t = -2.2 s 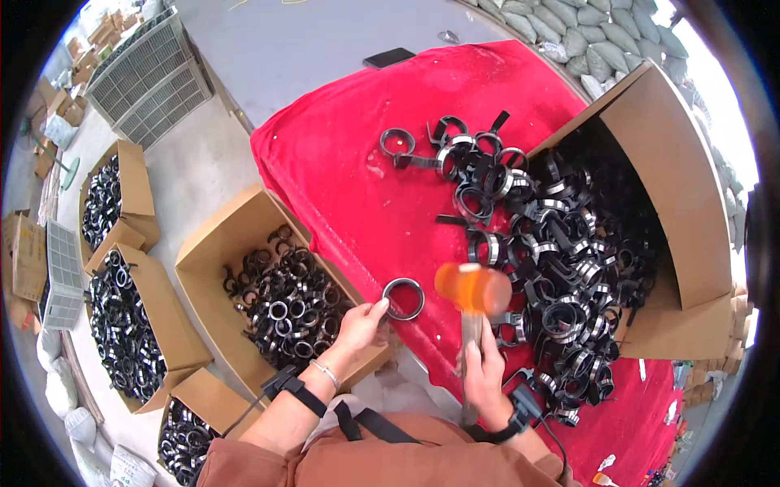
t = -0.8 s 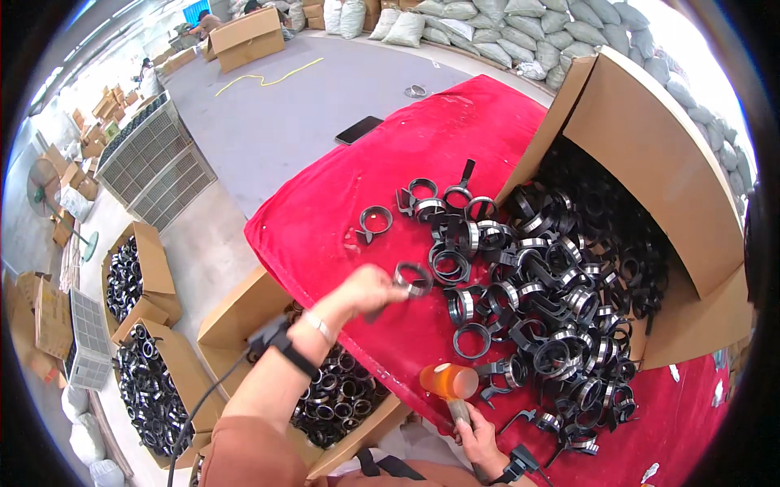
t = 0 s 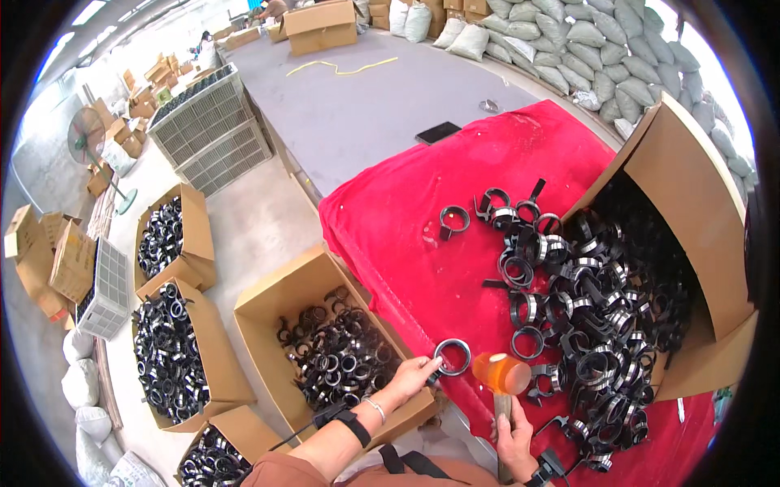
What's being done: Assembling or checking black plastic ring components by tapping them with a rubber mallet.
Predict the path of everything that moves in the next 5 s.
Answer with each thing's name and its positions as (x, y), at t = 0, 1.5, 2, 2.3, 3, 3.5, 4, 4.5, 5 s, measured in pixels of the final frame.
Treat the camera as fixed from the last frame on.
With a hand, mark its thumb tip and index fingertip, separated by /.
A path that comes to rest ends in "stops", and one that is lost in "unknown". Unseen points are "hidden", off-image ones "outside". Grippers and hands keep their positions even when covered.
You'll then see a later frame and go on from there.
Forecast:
orange rubber mallet: (501, 374) (479, 308) (500, 326) (510, 322) (506, 367) (500, 372) (501, 354) (493, 348) (512, 330)
black ring with metal band: (452, 357) (452, 352) (453, 352) (451, 353) (397, 365) hidden hidden hidden hidden
black ring with metal band: (455, 219) (455, 219) (455, 219) (455, 219) (455, 219) (445, 212) (447, 352) stops
left hand: (437, 359)/(436, 372) (438, 354)/(438, 365) (436, 353)/(436, 365) (434, 355)/(434, 365) (379, 366)/(378, 372) (435, 244)/(437, 238) (411, 381)/(418, 377) (433, 356)/(429, 367) (435, 353)/(432, 367)
right hand: (499, 419)/(508, 397) (486, 362)/(498, 335) (494, 375)/(510, 348) (499, 376)/(515, 348) (506, 410)/(516, 386) (500, 413)/(510, 391) (497, 402)/(507, 378) (489, 400)/(501, 374) (499, 390)/(512, 360)

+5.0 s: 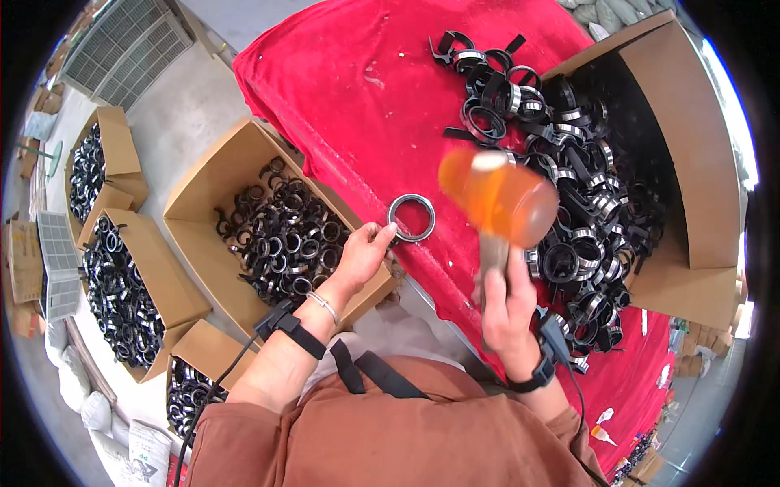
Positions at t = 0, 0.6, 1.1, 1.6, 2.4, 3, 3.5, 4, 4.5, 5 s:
orange rubber mallet: (497, 198) (455, 186) (499, 186) (451, 263) (469, 315) (470, 297) (464, 235) (460, 232) (515, 276) (449, 209)
black ring with metal band: (412, 218) (419, 219) (412, 216) (317, 232) hidden hidden hidden hidden hidden hidden
black ring with metal band: (506, 168) (506, 168) (506, 168) (506, 168) (506, 168) (513, 117) (431, 259) (432, 256) (430, 238) (428, 240)
left hand: (394, 226)/(392, 244) (400, 225)/(398, 237) (392, 224)/(388, 242) (301, 239)/(297, 238) (456, 145)/(455, 125) (431, 126)/(431, 115) (375, 264)/(375, 243) (413, 256)/(412, 261) (408, 239)/(406, 252) (411, 238)/(405, 254)
right hand: (483, 277)/(497, 238) (467, 246)/(477, 214) (489, 257)/(507, 226) (467, 312)/(477, 279) (470, 359)/(476, 343) (470, 342)/(476, 329) (460, 288)/(459, 278) (460, 290)/(465, 270) (488, 331)/(497, 303) (464, 279)/(479, 240)

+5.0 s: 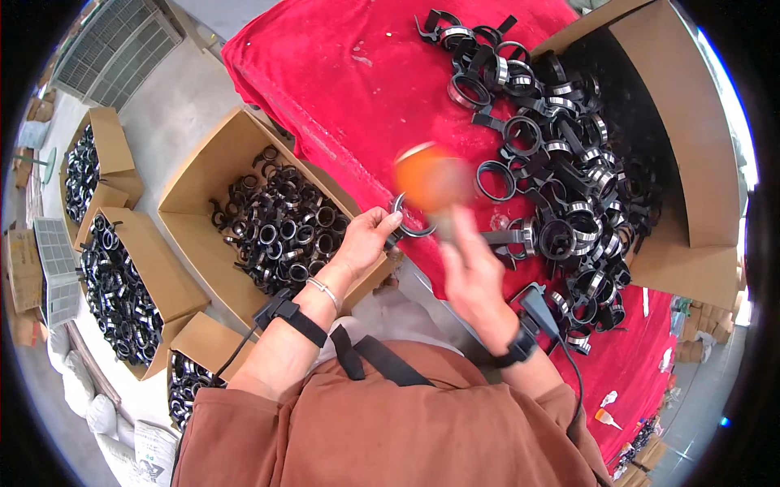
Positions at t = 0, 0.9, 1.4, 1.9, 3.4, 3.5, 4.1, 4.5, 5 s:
orange rubber mallet: (433, 179) (454, 162) (505, 218) (453, 316) (552, 224) (552, 227) (513, 282) (515, 308) (474, 243)
black ring with metal band: (416, 214) (421, 212) (417, 212) (289, 203) hidden hidden hidden hidden hidden
black ring with metal band: (522, 239) (522, 239) (522, 239) (522, 239) (508, 158) (514, 154) (451, 263) (453, 264) (455, 274)
left hand: (398, 214)/(393, 231) (399, 216)/(397, 229) (394, 214)/(392, 230) (263, 208)/(268, 209) (507, 158)/(492, 158) (511, 152)/(495, 153) (433, 275)/(425, 278) (436, 275)/(434, 285) (444, 280)/(442, 290)
right hand: (453, 249)/(466, 208) (463, 230)/(472, 202) (475, 280)/(485, 248) (464, 354)/(471, 333) (564, 260)/(552, 274) (564, 264)/(551, 279) (511, 328)/(506, 332) (501, 352)/(509, 328) (484, 294)/(496, 266)

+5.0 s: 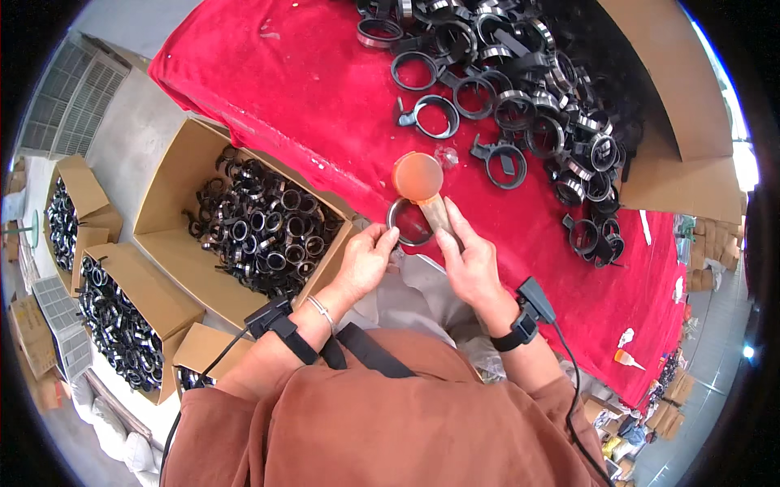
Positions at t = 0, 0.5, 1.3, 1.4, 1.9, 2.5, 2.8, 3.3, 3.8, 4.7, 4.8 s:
orange rubber mallet: (418, 179) (477, 179) (485, 245) (494, 244) (524, 227) (514, 229) (492, 212) (500, 163) (440, 161) (475, 189) (478, 148)
black ring with metal band: (412, 220) (411, 218) (401, 219) (355, 225) hidden hidden hidden hidden hidden hidden hidden
black ring with metal band: (435, 117) (435, 117) (435, 117) (435, 117) (435, 117) (402, 210) stops
left hand: (398, 228)/(400, 240) (394, 228)/(396, 243) (381, 236)/(381, 246) (335, 240)/(344, 248) (406, 144)/(412, 110) (383, 220)/(385, 232) (380, 212)/(380, 227) (389, 213)/(393, 231) stops
right hand: (443, 235)/(451, 200) (476, 247)/(491, 211) (487, 301)/(496, 268) (494, 298)/(503, 269) (520, 278)/(525, 252) (524, 279)/(521, 252) (500, 273)/(506, 236) (501, 242)/(495, 218) (464, 225)/(470, 186) (490, 253)/(495, 216) (483, 232)/(489, 190)

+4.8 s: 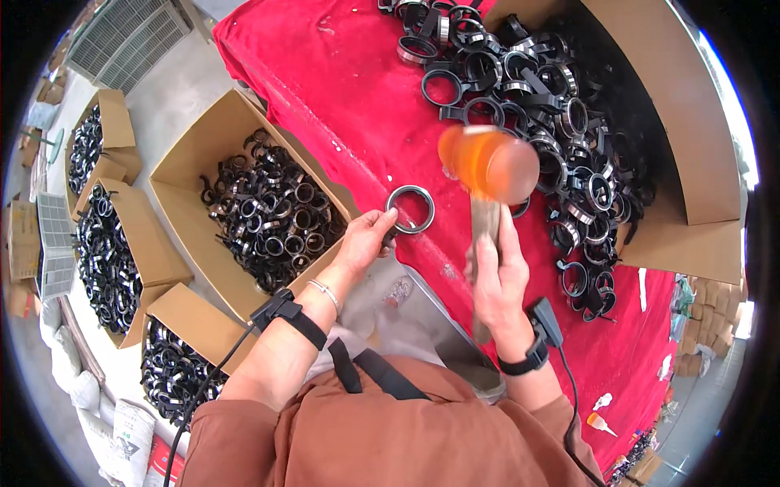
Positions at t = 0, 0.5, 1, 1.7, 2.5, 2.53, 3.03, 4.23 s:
orange rubber mallet: (489, 164) (471, 230) (514, 277) (488, 247) (451, 254) (451, 255) (413, 164) (472, 236)
black ring with metal band: (411, 209) (311, 208) hidden hidden hidden hidden hidden hidden
black ring with metal band: (512, 194) (512, 194) (512, 194) (431, 210) (418, 205) (417, 208) (416, 211) (375, 210)
left hand: (392, 211)/(395, 230) (286, 217)/(290, 219) (476, 193)/(479, 168) (391, 242)/(394, 245) (401, 210)/(400, 229) (400, 210)/(399, 229) (401, 208)/(400, 226) (352, 212)/(354, 228)
right hand: (477, 244)/(492, 206) (478, 288)/(488, 258) (504, 328)/(512, 304) (481, 304)/(490, 276) (455, 306)/(468, 277) (457, 308)/(471, 279) (442, 220)/(454, 185) (473, 288)/(485, 262)

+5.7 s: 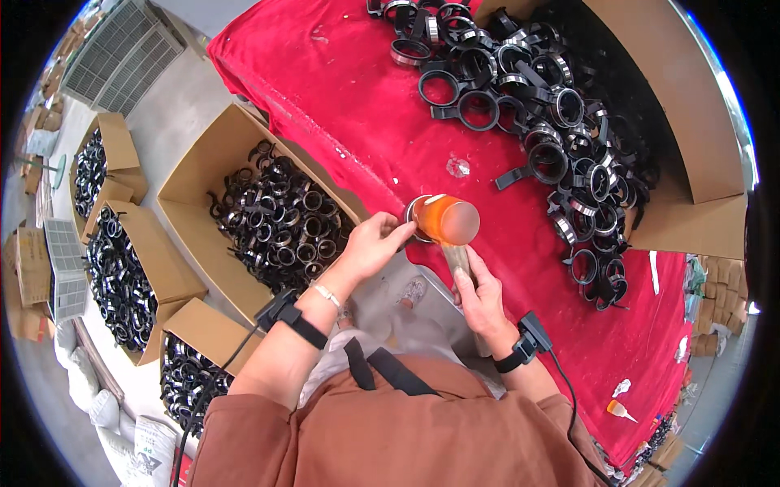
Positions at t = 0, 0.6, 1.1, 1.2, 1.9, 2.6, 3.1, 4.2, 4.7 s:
orange rubber mallet: (446, 220) (488, 239) (425, 172) (415, 172) (455, 182) (469, 196) (470, 243) (478, 225) (484, 215)
black ring with metal band: (425, 218) (421, 209) (420, 210) (423, 215) (420, 212) (420, 211) (374, 218) hidden hidden
black ring with metal band: (547, 162) (547, 162) (547, 162) (547, 162) (547, 162) (547, 162) (547, 162) (415, 199) (411, 201)
left hand: (406, 229)/(397, 228) (402, 213)/(400, 226) (403, 214)/(402, 226) (404, 214)/(405, 226) (401, 218)/(400, 227) (401, 216)/(400, 227) (350, 221)/(353, 228) (377, 245)/(373, 221) (388, 201)/(388, 221)
right hand: (457, 272)/(462, 244) (476, 298)/(491, 263) (457, 227)/(466, 193) (444, 226)/(449, 191) (472, 235)/(482, 204) (476, 254)/(486, 224) (476, 297)/(484, 270) (478, 282)/(479, 257) (476, 279)/(485, 246)

